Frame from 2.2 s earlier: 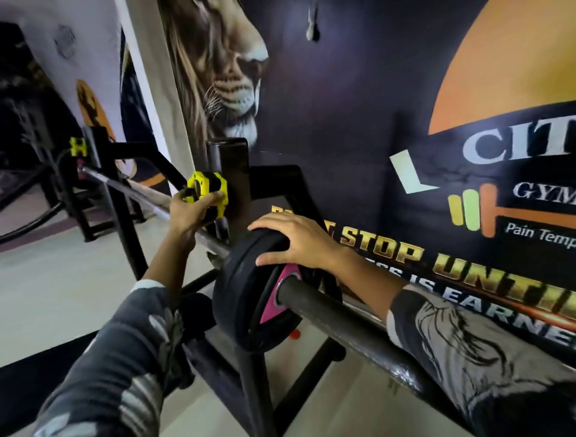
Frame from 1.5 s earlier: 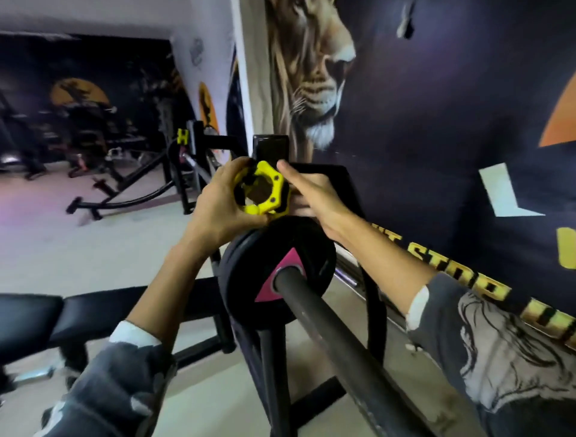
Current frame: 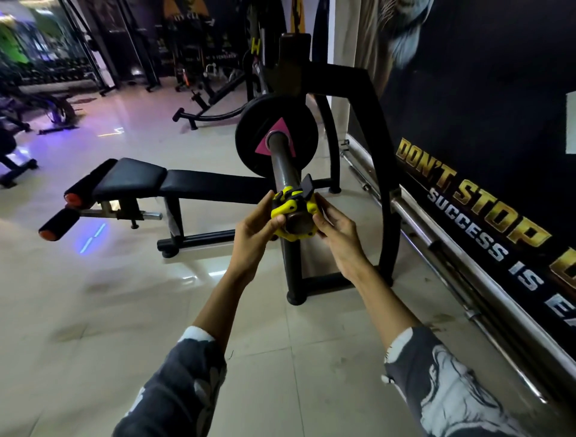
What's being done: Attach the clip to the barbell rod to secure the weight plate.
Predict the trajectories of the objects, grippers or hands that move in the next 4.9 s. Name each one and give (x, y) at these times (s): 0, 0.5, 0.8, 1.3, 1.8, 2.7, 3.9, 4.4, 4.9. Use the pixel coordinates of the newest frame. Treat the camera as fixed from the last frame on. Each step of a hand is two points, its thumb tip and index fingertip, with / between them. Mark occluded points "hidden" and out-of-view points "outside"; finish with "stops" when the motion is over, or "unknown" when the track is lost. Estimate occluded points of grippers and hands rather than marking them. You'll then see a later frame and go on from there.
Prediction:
yellow barbell clip: (295, 213) (284, 147) (283, 137) (288, 142) (282, 137) (279, 139) (275, 147) hidden hidden
left hand: (284, 221)/(272, 195) (278, 147)/(273, 140) (277, 132)/(272, 134) (293, 120)/(271, 120) (286, 112)/(271, 126) (271, 127)/(262, 140) (200, 324)/(193, 337) outside outside
right hand: (312, 216)/(313, 195) (299, 161)/(298, 155) (296, 148)/(295, 145) (297, 148)/(295, 145) (294, 143)/(294, 138) (286, 137)/(295, 98) (225, 309)/(233, 311) outside outside

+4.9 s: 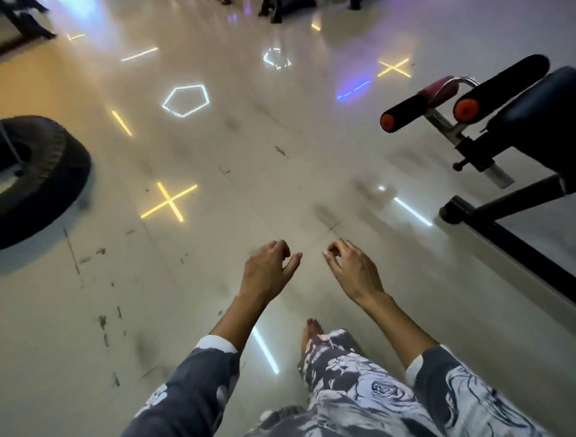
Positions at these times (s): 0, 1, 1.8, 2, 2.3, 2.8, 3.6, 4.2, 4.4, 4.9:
left hand: (300, 252)/(286, 257) (350, 21)/(343, 26) outside outside outside outside outside outside outside outside
right hand: (326, 250)/(330, 254) (362, 28)/(364, 36) outside outside outside outside outside outside outside outside

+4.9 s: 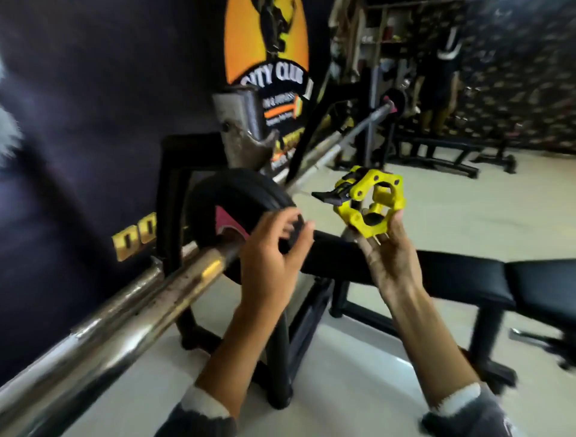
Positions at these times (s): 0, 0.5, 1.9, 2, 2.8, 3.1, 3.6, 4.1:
yellow barbell clip: (369, 201) outside outside outside (164, 254) (165, 252) (177, 250) (164, 252)
left hand: (312, 221)/(299, 212) outside (7, 415)/(51, 356) (67, 360)/(102, 319) (206, 247)/(217, 160) (205, 245)/(218, 164) (204, 246)/(214, 166) (206, 243)/(205, 172)
right hand: (391, 206)/(368, 207) outside/(416, 403) outside/(89, 423) (96, 412)/(129, 374) (228, 262)/(226, 266) (221, 217)/(236, 246) (252, 251)/(248, 258) (232, 254)/(241, 249)

